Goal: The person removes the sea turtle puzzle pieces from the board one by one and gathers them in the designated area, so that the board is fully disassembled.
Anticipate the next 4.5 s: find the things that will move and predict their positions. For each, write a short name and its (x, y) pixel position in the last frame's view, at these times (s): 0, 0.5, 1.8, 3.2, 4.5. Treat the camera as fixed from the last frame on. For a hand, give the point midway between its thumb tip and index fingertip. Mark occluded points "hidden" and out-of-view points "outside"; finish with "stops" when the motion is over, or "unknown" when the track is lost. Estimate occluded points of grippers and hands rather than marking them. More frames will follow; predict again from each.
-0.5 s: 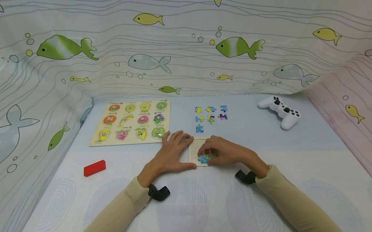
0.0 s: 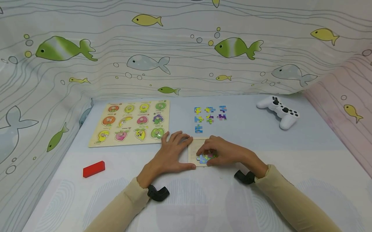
blue and green puzzle piece: (204, 159) (204, 159) (204, 153) (211, 132) (210, 130)
right hand: (199, 162) (199, 162) (201, 154) (210, 133) (208, 132)

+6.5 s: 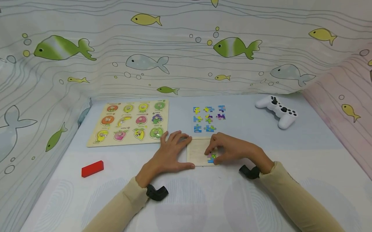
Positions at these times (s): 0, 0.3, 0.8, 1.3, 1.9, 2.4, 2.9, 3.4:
pink, green and blue corner puzzle piece: (212, 158) (212, 158) (212, 158) (212, 158) (212, 155) (215, 146) (225, 135) (226, 132)
right hand: (207, 160) (208, 161) (207, 162) (207, 161) (207, 158) (211, 148) (221, 137) (223, 134)

